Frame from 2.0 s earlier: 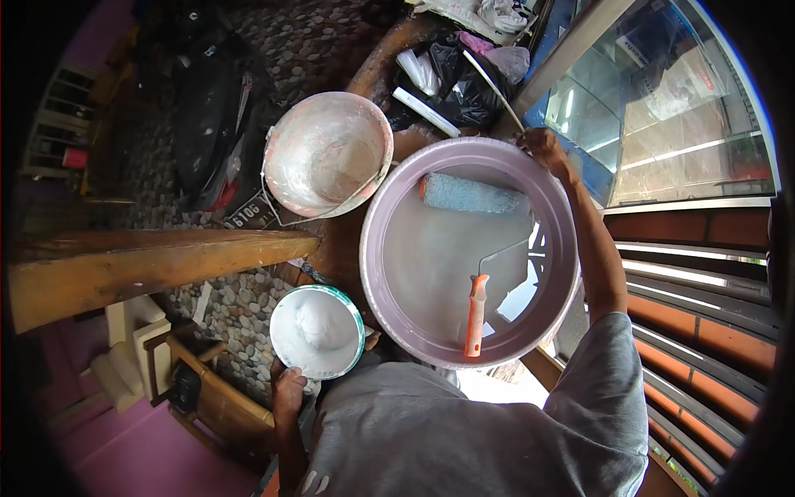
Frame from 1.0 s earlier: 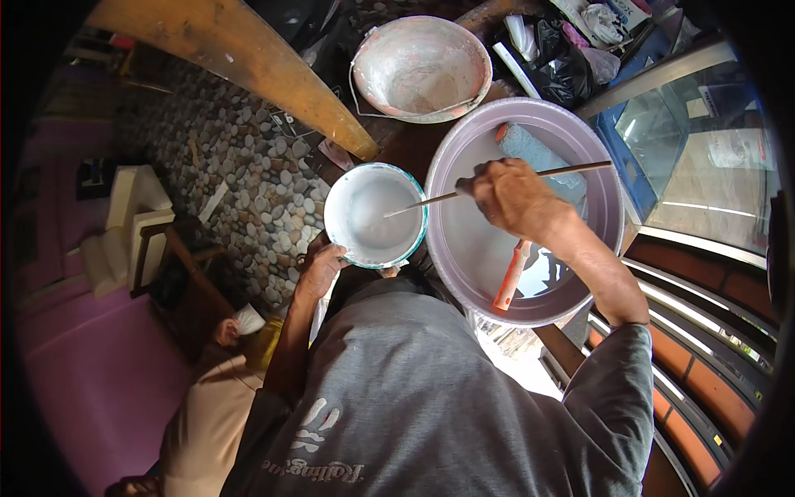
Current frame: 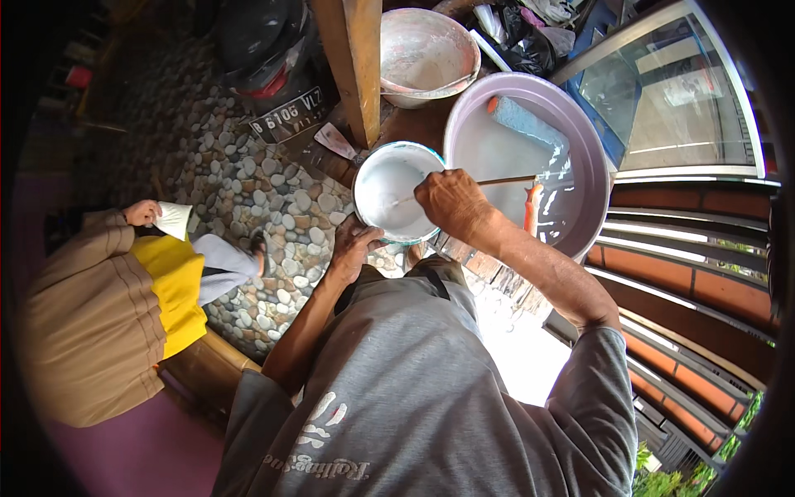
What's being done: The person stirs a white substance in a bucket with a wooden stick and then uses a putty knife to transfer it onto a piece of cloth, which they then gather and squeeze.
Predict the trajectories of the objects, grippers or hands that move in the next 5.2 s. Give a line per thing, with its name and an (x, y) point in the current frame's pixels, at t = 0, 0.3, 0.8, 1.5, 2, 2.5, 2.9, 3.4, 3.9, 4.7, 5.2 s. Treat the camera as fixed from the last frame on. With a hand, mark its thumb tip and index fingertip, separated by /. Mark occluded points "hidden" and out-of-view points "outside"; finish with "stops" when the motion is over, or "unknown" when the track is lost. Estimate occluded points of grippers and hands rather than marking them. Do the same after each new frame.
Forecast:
small white bucket with teal rim: (400, 193) (411, 208) (341, 228) (251, 221) (299, 215) (377, 190) (386, 172) (399, 168) stops
thin wooden stick: (466, 185) (469, 236) (398, 235) (471, 166) (471, 166) (471, 166) (471, 166) (471, 166) (471, 166) (410, 99) (302, 166)
putty knife with dark handle: (343, 147) (343, 147) (343, 147) (349, 161) (406, 237) (505, 230) (499, 226) (514, 237) (516, 249) (478, 258) (394, 219)
left hand: (379, 229)/(377, 214) (379, 237)/(380, 220) (305, 258)/(310, 237) (218, 247)/(225, 242) (255, 231)/(262, 225) (332, 206)/(346, 194) (349, 193)/(357, 188) (370, 198)/(375, 189) (418, 177)/(411, 157) (419, 117)/(415, 117) (310, 159)/(307, 159)
right hand: (429, 199)/(430, 197) (434, 231)/(437, 236) (363, 279)/(352, 251) (361, 186)/(369, 184) (406, 271)/(400, 274) (508, 232)/(513, 226) (513, 229)/(520, 214) (519, 257)/(524, 249) (500, 272)/(508, 264) (466, 288)/(474, 277) (383, 251)/(386, 246)

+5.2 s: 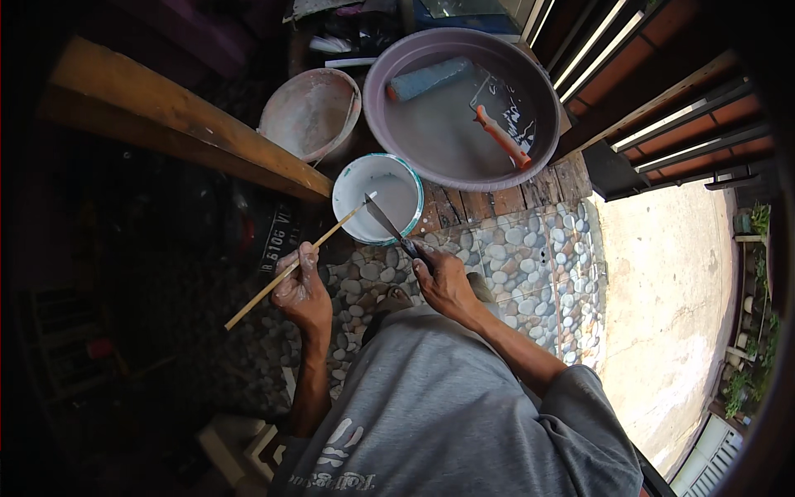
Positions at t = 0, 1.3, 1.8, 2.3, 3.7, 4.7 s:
thin wooden stick: (302, 258) (317, 288) (306, 282) (307, 285) (408, 11) hidden
putty knife with dark handle: (397, 234) (394, 217) (379, 222) (378, 230) (382, 243) (382, 188)
left hand: (307, 250)/(307, 252) (315, 291)/(308, 280) (307, 287)/(304, 277) (309, 292)/(306, 281) (390, 21)/(389, 20) (361, 231)/(358, 229)
right hand: (417, 262)/(418, 257) (406, 253)/(407, 234) (396, 256)/(397, 239) (404, 269)/(401, 239) (406, 265)/(396, 244) (388, 189)/(391, 189)

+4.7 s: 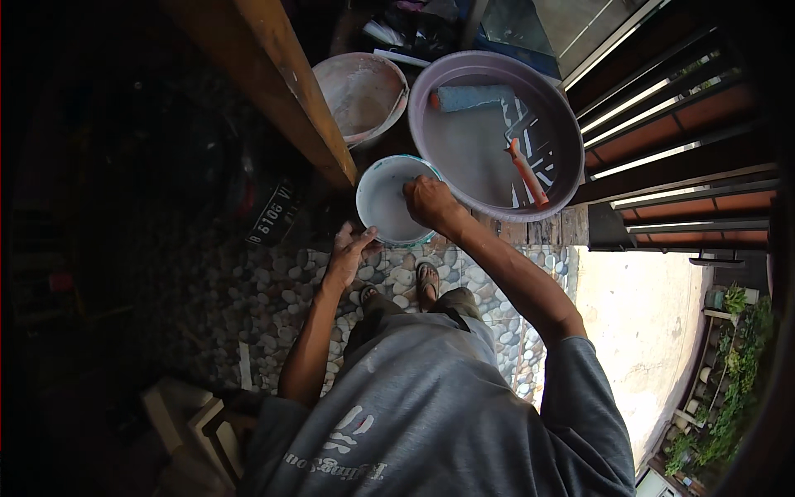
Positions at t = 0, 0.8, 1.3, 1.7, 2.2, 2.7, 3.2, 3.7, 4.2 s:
small white bucket with teal rim: (399, 199) (405, 198) (413, 213) (410, 215) (413, 219) stops
putty knife with dark handle: (405, 191) (399, 216) (408, 231) (398, 225) (404, 222) (416, 213) (406, 241) (414, 237) (406, 231)
left hand: (373, 229)/(368, 226) (380, 230)/(366, 207) (382, 239)/(368, 209) (380, 236)/(371, 198) (388, 239)/(380, 202) (393, 243)/(387, 204) (394, 243)/(386, 204) (385, 241)/(378, 203) (393, 243)/(387, 202)
right hand: (411, 194)/(412, 195) (405, 216)/(407, 209) (415, 223)/(420, 219) (412, 226)/(417, 227) (420, 225)/(422, 226) (429, 223)/(431, 223) (416, 240)/(423, 240) (424, 239)/(427, 238) (417, 240)/(418, 241)

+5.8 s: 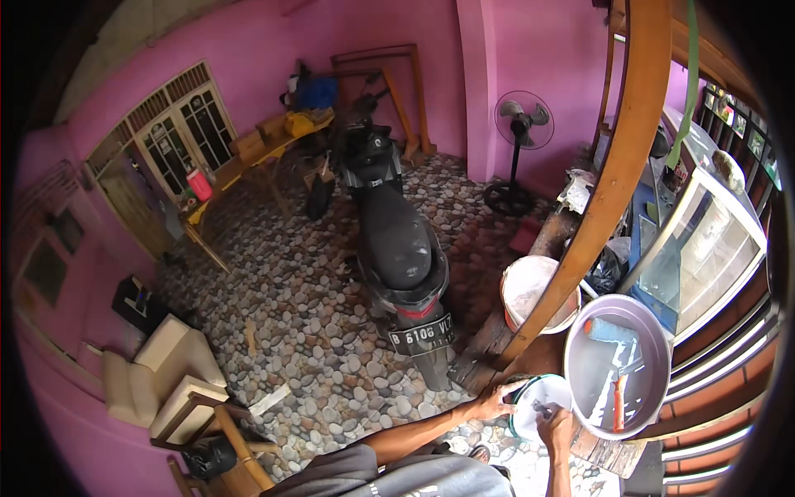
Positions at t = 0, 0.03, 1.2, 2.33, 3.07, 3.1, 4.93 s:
right hand: (541, 414)/(544, 409) (540, 415)/(543, 408) (542, 427)/(543, 426) (536, 414)/(539, 414) (544, 418)/(549, 417) (548, 416)/(553, 415) (549, 430)/(551, 429)

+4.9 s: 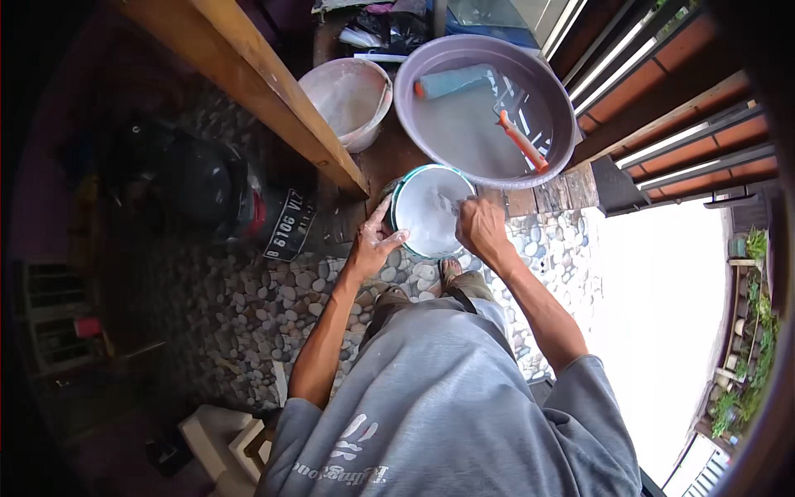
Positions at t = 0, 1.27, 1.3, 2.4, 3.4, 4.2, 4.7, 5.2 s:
putty knife with dark handle: (453, 209) (436, 203) (441, 197) (405, 209) (419, 225) (434, 219) (431, 213) (447, 214)
right hand: (462, 221)/(463, 218) (442, 219)/(442, 218) (443, 214)/(444, 213) (413, 244)/(417, 237) (432, 226)/(439, 225) (440, 227)/(442, 226) (446, 220)/(447, 218) (451, 220)/(452, 220)

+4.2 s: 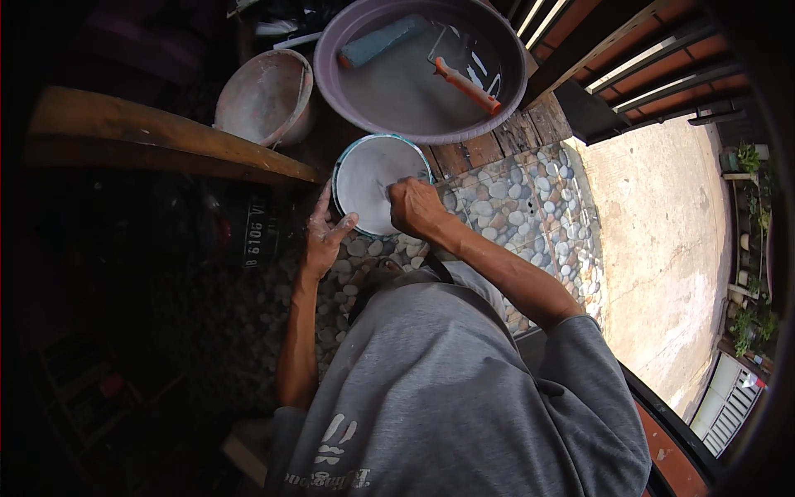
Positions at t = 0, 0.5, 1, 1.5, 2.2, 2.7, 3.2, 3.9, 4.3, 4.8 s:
small white bucket with teal rim: (381, 184) (383, 185) (384, 186) (385, 188) (384, 187) (383, 187) (381, 187) (366, 193) (369, 201) (368, 189)

